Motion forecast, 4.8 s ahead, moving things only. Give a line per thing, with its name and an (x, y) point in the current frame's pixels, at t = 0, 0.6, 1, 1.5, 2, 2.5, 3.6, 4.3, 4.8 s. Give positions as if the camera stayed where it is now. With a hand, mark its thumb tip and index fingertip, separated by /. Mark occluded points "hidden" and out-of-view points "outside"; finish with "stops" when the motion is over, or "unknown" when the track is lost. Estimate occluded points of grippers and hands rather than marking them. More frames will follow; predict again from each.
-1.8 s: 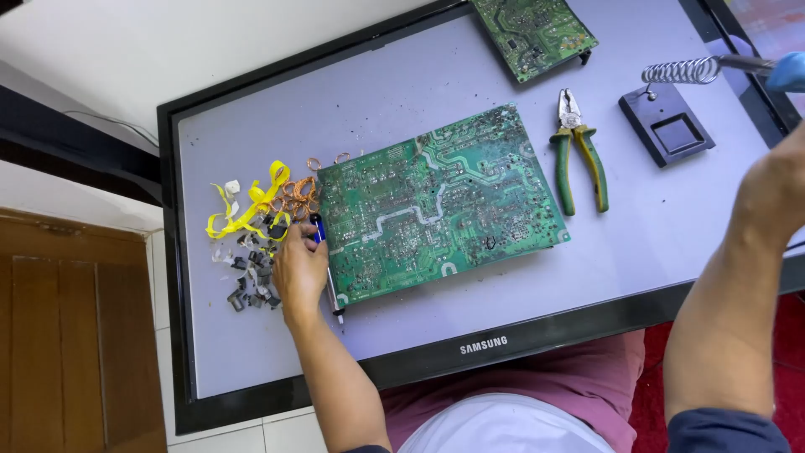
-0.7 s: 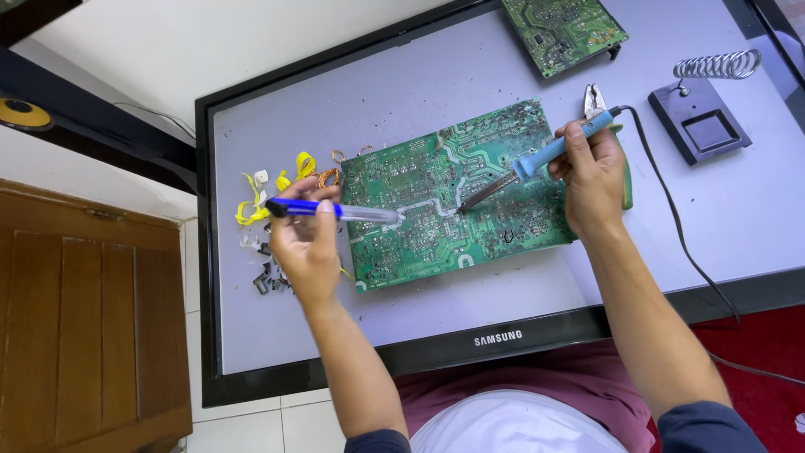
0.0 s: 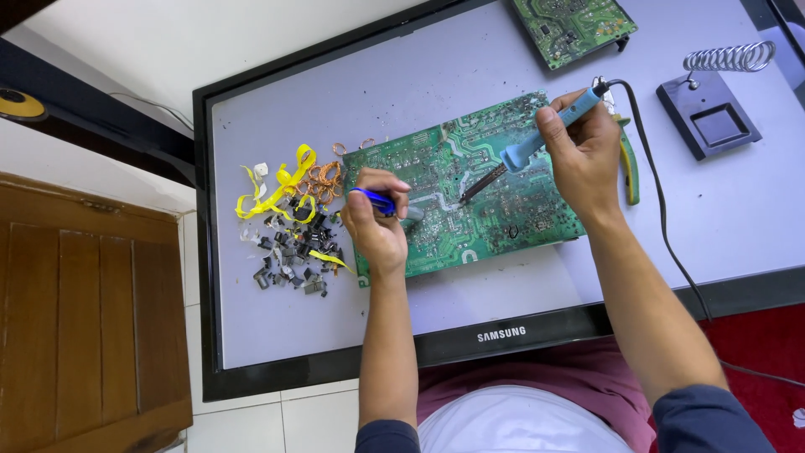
light blue soldering iron: (519, 154) (490, 162) (491, 164) (531, 155) (529, 170) (521, 175) (514, 169) (513, 178) (512, 180)
blue and silver desoldering pump: (387, 208) (391, 192) (395, 193) (374, 193) stops
left hand: (351, 193)/(403, 190) (391, 179)/(420, 168) (400, 181)/(417, 158) (363, 181)/(374, 165) (357, 183)/(380, 175) stops
right hand: (545, 107)/(547, 117) (486, 135)/(499, 136) (491, 139)/(502, 138) (564, 115)/(569, 120) (559, 124)/(558, 133) (551, 130)/(549, 138) (547, 129)/(546, 135) stops

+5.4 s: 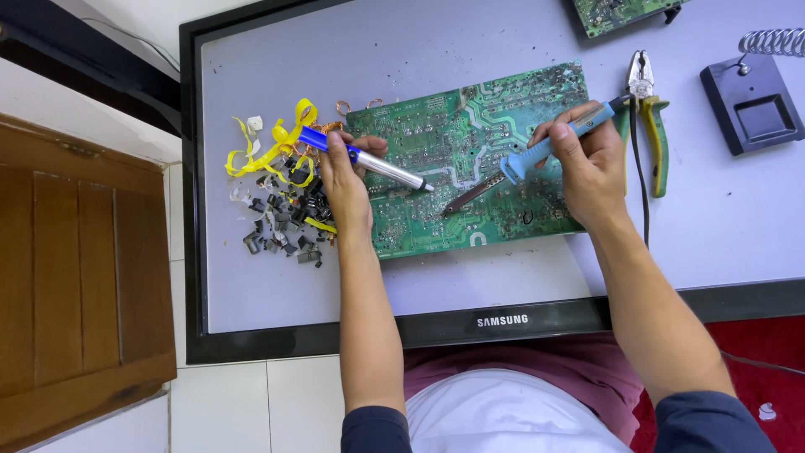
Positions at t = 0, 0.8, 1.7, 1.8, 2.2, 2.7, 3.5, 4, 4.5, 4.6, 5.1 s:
light blue soldering iron: (521, 164) (519, 165) (577, 178) (586, 181) (576, 186) (616, 99) (610, 154) (582, 179) (558, 137) (539, 143) (536, 134)
blue and silver desoldering pump: (366, 160) (357, 165) (340, 210) (343, 224) (335, 234) (318, 192) (332, 222) (346, 235) (316, 178) (336, 163) (360, 173)
large green circuit board: (473, 166) (473, 166) (473, 166) (473, 166) (476, 166) (469, 136) (472, 160) stops
left hand: (326, 140)/(351, 141) (317, 145)/(339, 148) (350, 214)/(352, 187) (344, 228)/(363, 190) (354, 237)/(364, 189) (335, 189)/(350, 154) (353, 222)/(361, 180) (355, 244)/(366, 197) (337, 145)/(328, 132) (348, 130)/(340, 118) (296, 172)/(367, 143)
right hand: (559, 122)/(558, 126) (552, 128)/(558, 133) (580, 231)/(579, 222) (573, 242)/(578, 224) (574, 220)/(571, 217) (596, 150)/(595, 145) (587, 199)/(593, 190) (582, 222)/(577, 215) (616, 117)/(588, 119) (589, 117)/(562, 121) (570, 91)/(556, 102)

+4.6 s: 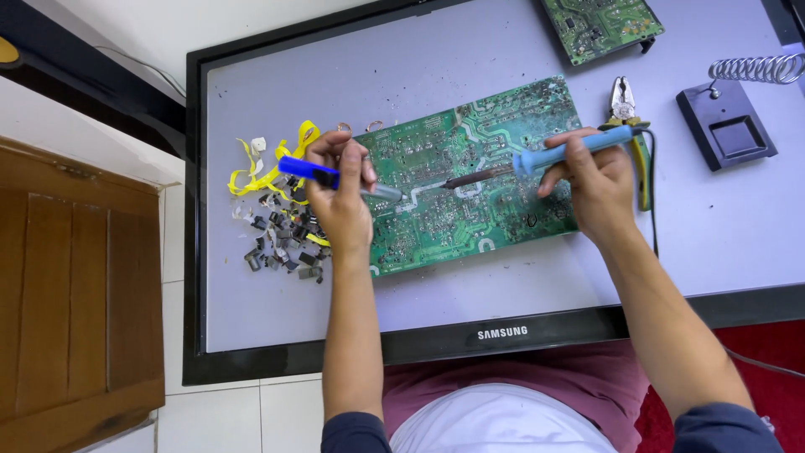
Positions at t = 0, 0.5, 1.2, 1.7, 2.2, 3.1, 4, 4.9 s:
light blue soldering iron: (532, 161) (529, 153) (507, 168) stops
blue and silver desoldering pump: (342, 180) (365, 189) stops
left hand: (354, 149)/(347, 138) (304, 188)/(372, 161) (359, 172)/(370, 156) (357, 179)/(371, 163) (367, 181)/(382, 168) stops
right hand: (577, 137)/(552, 141) (558, 113)/(546, 124) (540, 137)/(541, 144) stops

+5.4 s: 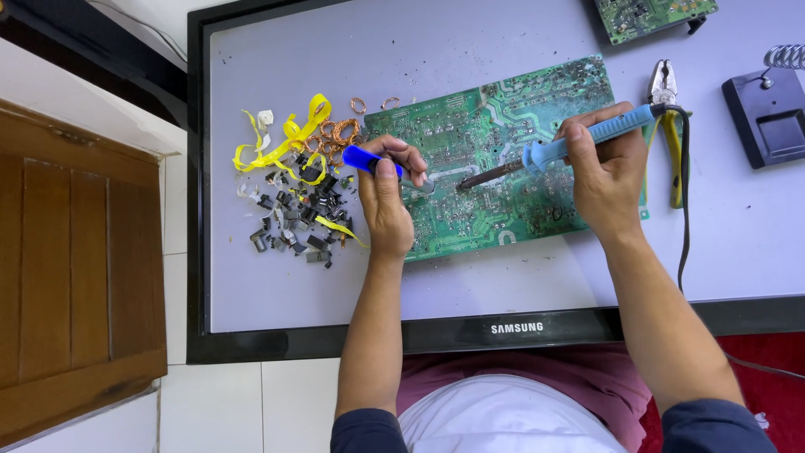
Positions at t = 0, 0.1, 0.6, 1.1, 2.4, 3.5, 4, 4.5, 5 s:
light blue soldering iron: (541, 155) (538, 152) (539, 147) (538, 147) (481, 148) (548, 155) (536, 157) (544, 158) (535, 157)
blue and silver desoldering pump: (389, 170) (388, 170) (387, 169) (386, 169) (373, 168) (408, 163) (390, 165) stops
left hand: (383, 163)/(402, 150) (383, 162)/(401, 149) (380, 161)/(399, 149) (380, 160)/(398, 149) (357, 155)/(371, 142) (423, 157)/(408, 141) (407, 157)/(393, 138) (397, 157)/(384, 143) (400, 158)/(388, 148)
right hand: (573, 121)/(577, 130) (568, 119)/(576, 127) (573, 109)/(575, 117) (573, 109)/(575, 116) (475, 125)/(492, 132) (573, 125)/(581, 131) (565, 131)/(568, 134) stops

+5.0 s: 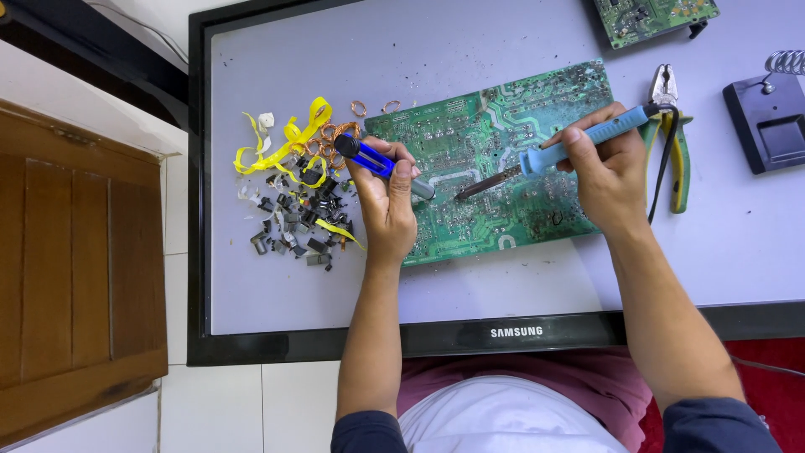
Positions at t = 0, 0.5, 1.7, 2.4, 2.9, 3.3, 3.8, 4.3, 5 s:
light blue soldering iron: (537, 160) (549, 151) (531, 162) (527, 164) (528, 164) (525, 169) (528, 163) (522, 167) (520, 172)
right hand: (569, 128)/(573, 134) (577, 121)/(581, 127) (562, 130)/(563, 137) (557, 132)/(559, 138) (560, 132)/(561, 136) (554, 133)/(557, 138) (561, 131)/(563, 137) (556, 134)/(558, 142) (551, 137)/(553, 144)

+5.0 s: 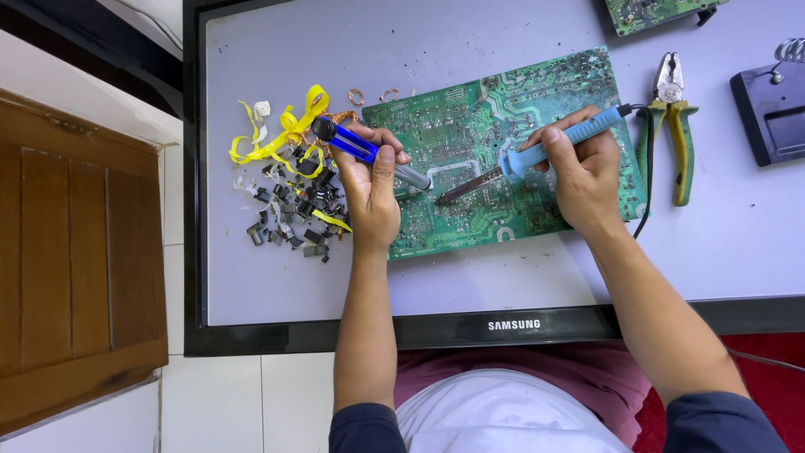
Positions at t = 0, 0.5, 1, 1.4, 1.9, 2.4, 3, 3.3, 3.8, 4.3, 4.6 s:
right hand: (551, 127)/(553, 134) (560, 124)/(561, 130) (554, 126)/(554, 133) (555, 125)/(555, 131) (557, 120)/(557, 127) (551, 124)/(553, 130) (545, 127)/(548, 131) (550, 126)/(553, 133) (549, 148)/(545, 155) (549, 151)/(540, 156) (561, 153)/(549, 152)

